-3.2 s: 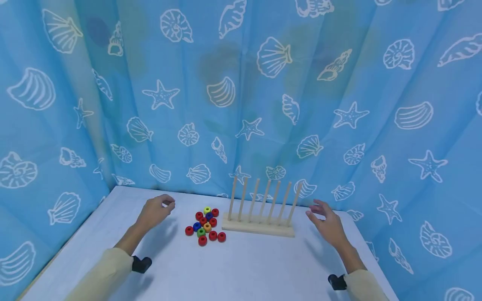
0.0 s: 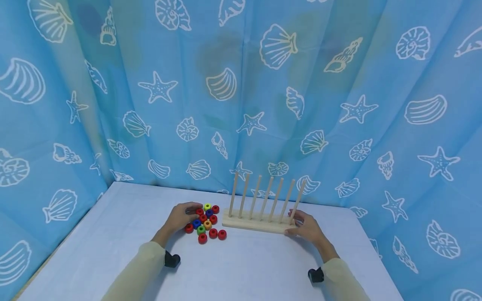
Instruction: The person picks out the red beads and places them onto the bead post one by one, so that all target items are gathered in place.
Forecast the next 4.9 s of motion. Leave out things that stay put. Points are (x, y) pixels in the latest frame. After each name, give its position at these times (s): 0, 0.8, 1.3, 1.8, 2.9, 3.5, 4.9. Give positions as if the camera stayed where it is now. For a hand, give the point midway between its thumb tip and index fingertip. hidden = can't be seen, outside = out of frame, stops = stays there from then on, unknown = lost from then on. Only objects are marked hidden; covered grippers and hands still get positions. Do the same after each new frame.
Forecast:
red bead: (200, 212) (213, 208) (220, 215) (221, 215) (219, 211) (217, 210) (214, 210)
left hand: (207, 208) (209, 200) (219, 205) (228, 210) (227, 209) (224, 208) (222, 208)

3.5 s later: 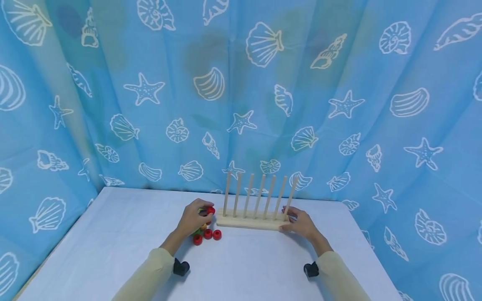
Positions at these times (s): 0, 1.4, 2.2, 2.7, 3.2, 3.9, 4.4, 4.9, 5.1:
red bead: (211, 211) (208, 210) (215, 191) (223, 168) (228, 168) (228, 183) (226, 199) (225, 207) (225, 211)
left hand: (218, 208) (216, 208) (221, 188) (229, 167) (234, 167) (234, 181) (232, 196) (231, 205) (231, 208)

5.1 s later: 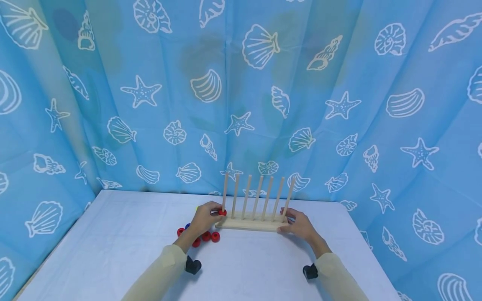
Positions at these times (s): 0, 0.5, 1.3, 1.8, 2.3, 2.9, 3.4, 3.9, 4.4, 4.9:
red bead: (215, 237) (215, 237) (215, 237) (216, 237) (217, 234) (217, 226) (215, 198) (218, 174) (223, 169) (225, 170)
left hand: (229, 210) (229, 212) (224, 222) (225, 232) (225, 230) (224, 222) (225, 197) (226, 175) (231, 169) (233, 169)

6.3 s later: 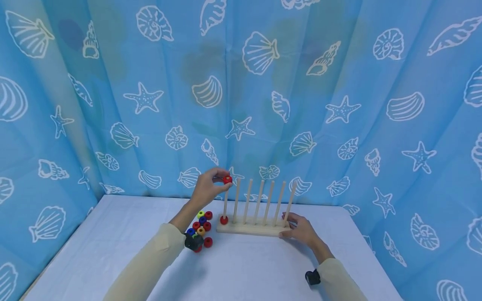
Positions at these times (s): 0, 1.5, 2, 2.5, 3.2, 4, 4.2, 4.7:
red bead: (227, 180) (224, 214) stops
left hand: (235, 179) (231, 211) (232, 213) (220, 206) (217, 210) stops

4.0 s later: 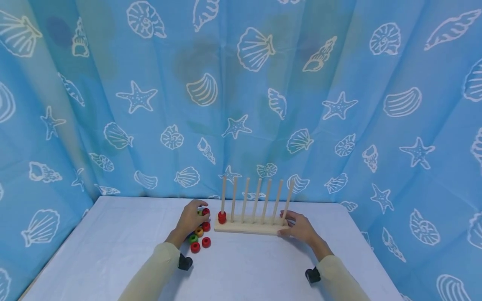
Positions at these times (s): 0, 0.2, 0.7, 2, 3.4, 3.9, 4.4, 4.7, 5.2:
red bead: (206, 212) (205, 212) (206, 212) (207, 209) (223, 172) (224, 175) (224, 184) (223, 193) (223, 204)
left hand: (214, 208) (214, 208) (215, 208) (216, 206) (231, 171) (233, 175) (232, 183) (231, 192) (230, 201)

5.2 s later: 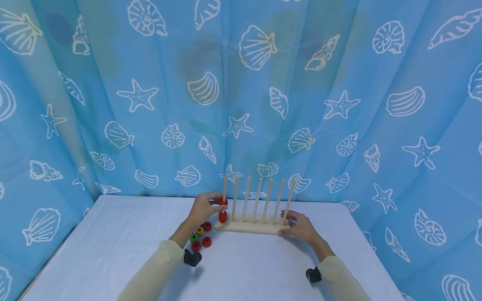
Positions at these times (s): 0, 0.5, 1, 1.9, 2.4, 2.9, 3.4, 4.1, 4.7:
red bead: (195, 225) (195, 225) (195, 225) (195, 225) (195, 223) (193, 220) (188, 219) stops
left hand: (231, 201) (231, 208) (229, 204) (201, 217) (203, 219) (202, 216) (197, 215) stops

